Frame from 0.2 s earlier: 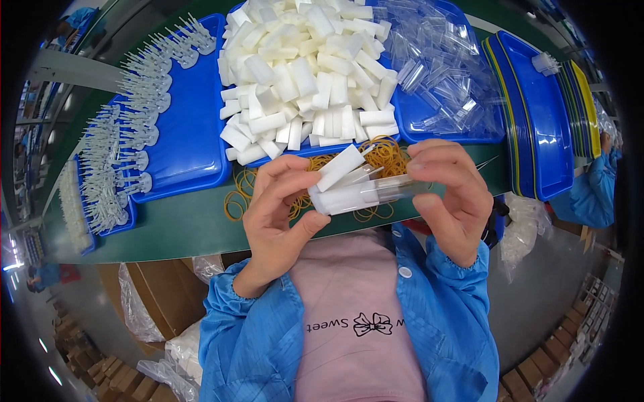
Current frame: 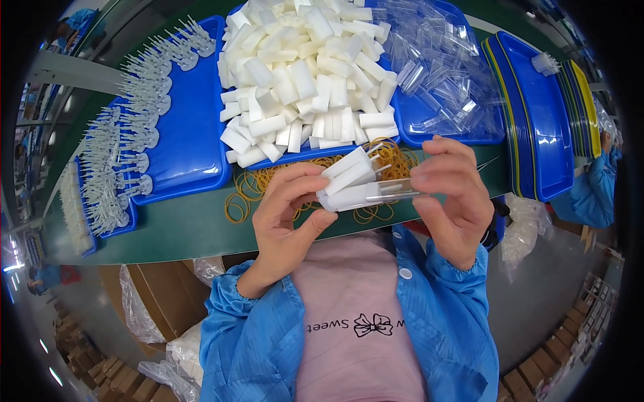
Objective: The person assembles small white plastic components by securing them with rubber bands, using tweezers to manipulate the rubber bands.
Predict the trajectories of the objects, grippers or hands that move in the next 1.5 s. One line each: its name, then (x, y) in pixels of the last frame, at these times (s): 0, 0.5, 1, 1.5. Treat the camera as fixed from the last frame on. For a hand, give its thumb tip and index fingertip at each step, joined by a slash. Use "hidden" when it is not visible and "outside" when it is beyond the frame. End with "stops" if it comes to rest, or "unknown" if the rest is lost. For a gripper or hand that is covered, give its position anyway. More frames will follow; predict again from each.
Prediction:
white pronged plastic holder with foam blocks: (348, 182) (342, 186) (355, 193) (345, 181)
clear plastic sleeve: (394, 189) (399, 196) (365, 209) (355, 196)
left hand: (336, 218)/(324, 179) (327, 223)/(313, 177) (341, 227)/(327, 186) (327, 209)/(313, 172)
right hand: (412, 200)/(418, 182) (412, 204)/(416, 186) (386, 214)/(386, 196) (416, 97)/(414, 70)

